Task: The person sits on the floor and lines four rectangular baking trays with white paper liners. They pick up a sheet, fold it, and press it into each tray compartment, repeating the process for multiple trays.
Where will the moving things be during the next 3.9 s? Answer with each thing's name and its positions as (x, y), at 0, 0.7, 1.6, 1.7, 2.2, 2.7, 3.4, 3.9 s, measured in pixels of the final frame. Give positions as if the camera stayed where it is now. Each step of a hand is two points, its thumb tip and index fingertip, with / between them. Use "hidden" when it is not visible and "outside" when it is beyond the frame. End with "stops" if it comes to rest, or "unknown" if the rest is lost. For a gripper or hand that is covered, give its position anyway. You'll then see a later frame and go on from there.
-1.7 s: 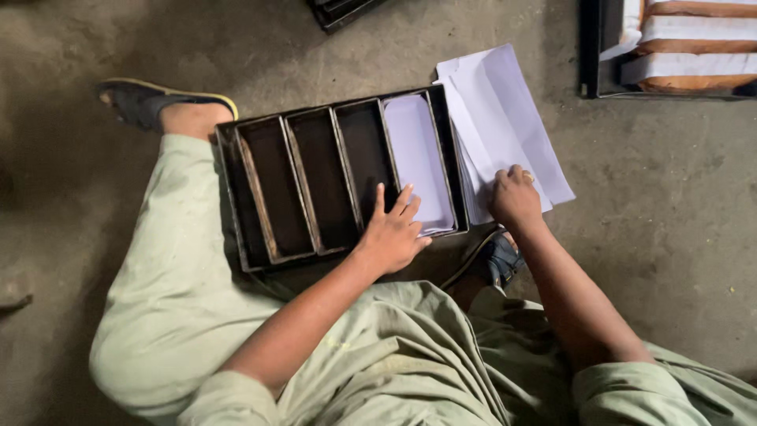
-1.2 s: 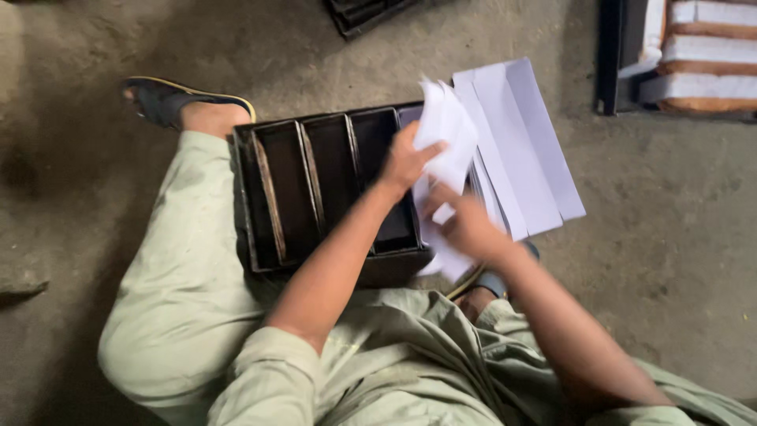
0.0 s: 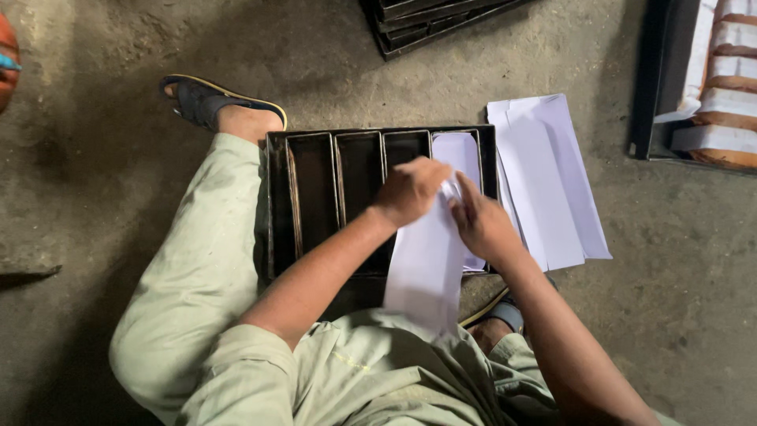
white paper liner: (426, 254) (409, 213) (412, 216) (414, 212) (404, 199) stops
white paper liner: (548, 180) (548, 180) (548, 180) (548, 180) (546, 184) (539, 183) (433, 191) (401, 229)
left hand: (435, 163)/(440, 161) (391, 241)/(408, 230) (412, 179)/(412, 163) (409, 182)/(407, 170) (360, 212)/(352, 181) (296, 205)/(267, 186) (394, 197)/(388, 174) (377, 169)/(382, 162)
right hand: (455, 207)/(460, 173) (454, 280)/(426, 259) (411, 294)/(406, 264) (412, 292)/(410, 278) (528, 219)/(532, 218) (532, 210)/(540, 216) (419, 246)/(423, 241) (426, 185)/(418, 183)

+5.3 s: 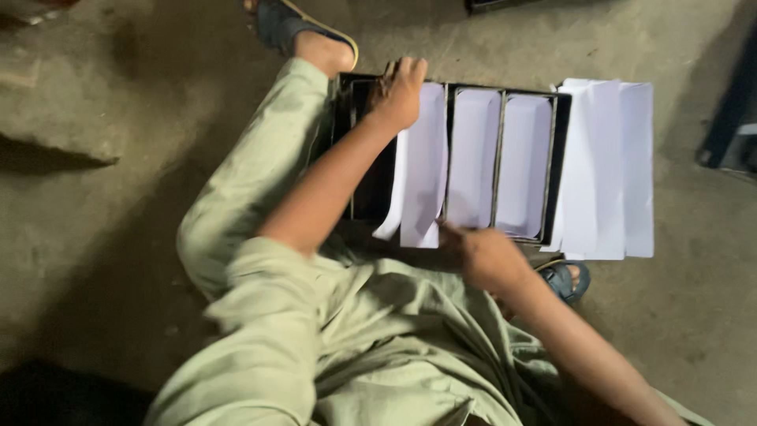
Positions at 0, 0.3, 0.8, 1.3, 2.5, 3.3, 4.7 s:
white paper liner: (420, 166) (419, 163) (418, 143) (427, 151) (414, 109) stops
white paper liner: (606, 168) (606, 168) (606, 168) (606, 168) (450, 177) (426, 176) (374, 149)
left hand: (407, 102)/(417, 83) (392, 214)/(400, 211) (419, 172)/(411, 171) (420, 181)/(418, 166) (455, 140)/(458, 133) (405, 85)/(415, 74) (367, 210)/(358, 205)
right hand: (449, 252)/(438, 238) (441, 230)/(425, 213) (411, 238)/(415, 208) (518, 193)/(520, 171) (484, 154)/(494, 142) (441, 173)/(456, 128) (387, 220)/(384, 209)

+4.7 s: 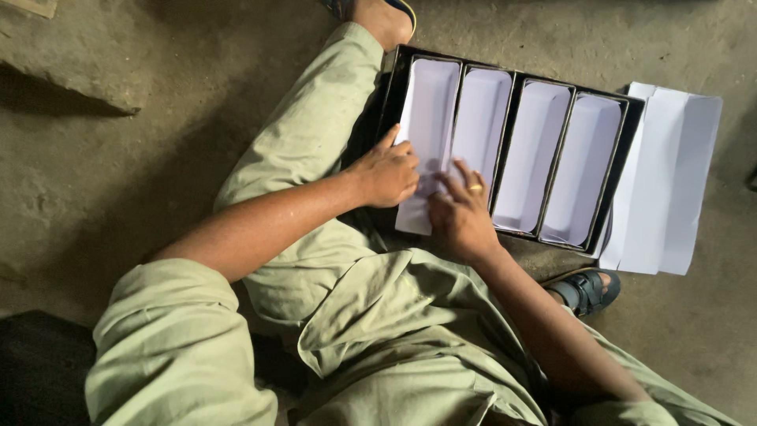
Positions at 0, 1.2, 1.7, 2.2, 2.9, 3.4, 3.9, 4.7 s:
white paper liner: (428, 136) (425, 146) (441, 145) (441, 145) hidden hidden hidden hidden
black four-compartment baking tray: hidden hidden outside outside (525, 148) (501, 153) (495, 155) (494, 155)
left hand: (411, 199)/(401, 192) (436, 110)/(437, 96) outside unknown
right hand: (434, 212)/(431, 200) (399, 233)/(403, 191) (488, 150)/(505, 121) (617, 118)/(634, 102) (671, 200)/(667, 180) outside (729, 305)/(738, 295) (620, 229)/(622, 231)

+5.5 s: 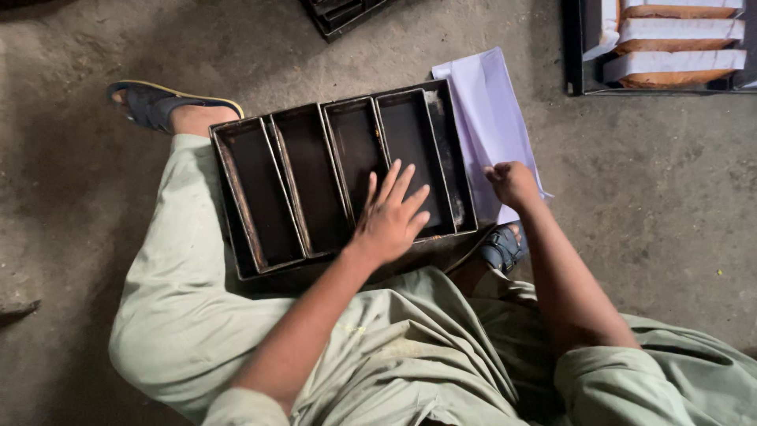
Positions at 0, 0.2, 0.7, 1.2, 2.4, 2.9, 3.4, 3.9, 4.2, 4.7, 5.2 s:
white paper liner: (494, 130) (491, 132) (443, 185) (417, 210) (423, 179) (414, 160) stops
white paper liner: hidden hidden (496, 125) (496, 125) (496, 125) (496, 125) (496, 125) (498, 162) (438, 205) (375, 196) (380, 201)
left hand: (430, 211)/(429, 183) (436, 189)/(435, 166) (425, 148)/(417, 130) (413, 147)/(418, 141) (405, 224)/(421, 211) (424, 209)/(412, 204) (423, 197)/(411, 189) (435, 214)/(431, 203) (416, 169)/(408, 152) (360, 132)/(363, 133) (365, 135)/(368, 125)
right hand: (482, 172)/(497, 180) (487, 173)/(501, 182) (430, 242)/(420, 226) (454, 164)/(447, 157) (473, 245)/(445, 231) (445, 250)/(443, 214) (477, 245)/(491, 200) (518, 206)/(520, 199) (417, 270)/(406, 249) (413, 153)/(405, 151) (410, 141)/(400, 136)

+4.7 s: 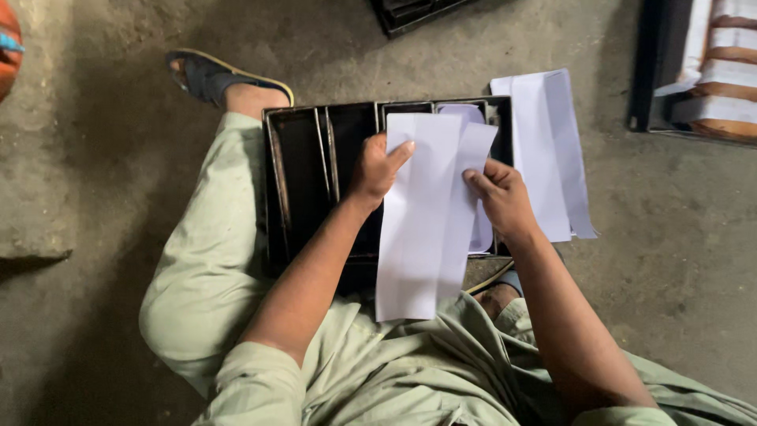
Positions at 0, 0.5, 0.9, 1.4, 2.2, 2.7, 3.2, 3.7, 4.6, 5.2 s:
white paper liner: (426, 213) (429, 219) (438, 204) (415, 196) (410, 188) (410, 176) (412, 188) (411, 171) stops
white paper liner: (546, 154) (546, 154) (546, 154) (546, 154) (546, 154) (546, 154) (546, 154) (544, 154) (454, 150) (392, 203)
left hand: (415, 142)/(417, 143) (419, 146)/(426, 136) (419, 117)/(423, 114) (396, 143)/(402, 123) (405, 249)/(397, 246) (416, 208)/(405, 203) (412, 160)/(408, 145) (399, 193)/(393, 155) (392, 170)/(383, 145) (361, 151)/(366, 145)
right hand: (467, 172)/(457, 168) (465, 159)/(454, 151) (461, 205)/(474, 159) (483, 276)/(462, 231) (447, 260)/(435, 248) (410, 273)/(416, 239) (424, 307)/(405, 262) (537, 192)/(544, 173) (439, 239)/(434, 231) (412, 161)/(402, 151)

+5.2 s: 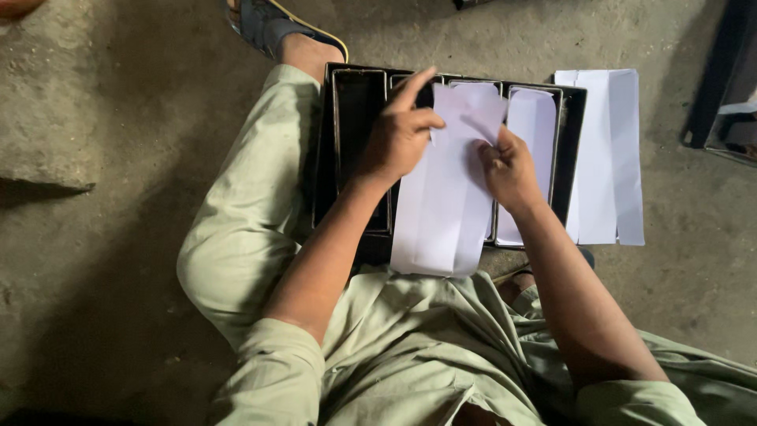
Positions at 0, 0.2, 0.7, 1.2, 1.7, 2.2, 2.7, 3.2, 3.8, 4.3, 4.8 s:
white paper liner: (447, 183) (451, 190) (418, 171) (415, 168) (413, 153) (415, 161) (427, 154) (427, 154) (427, 154) hidden hidden
white paper liner: (607, 156) (607, 156) (607, 156) (607, 156) (607, 156) (607, 156) (604, 157) (622, 160) (407, 162) (419, 167) (424, 168)
left hand: (431, 125)/(439, 119) (433, 112)/(438, 97) (411, 69)/(413, 71) (393, 221)/(395, 215) (414, 195)/(401, 192) (412, 141)/(411, 125) (411, 208)/(418, 177) (457, 185)/(459, 143) (409, 99)/(414, 93) (404, 97)/(410, 81) (418, 93)/(417, 69)
right hand: (478, 144)/(469, 132) (483, 135)/(473, 120) (440, 222)/(456, 166) (457, 244)/(429, 231) (412, 245)/(421, 214) (432, 245)/(421, 211) (577, 198)/(582, 196) (573, 167)/(582, 174) (454, 130)/(451, 129) (461, 126)/(457, 106) (467, 110)/(461, 113)

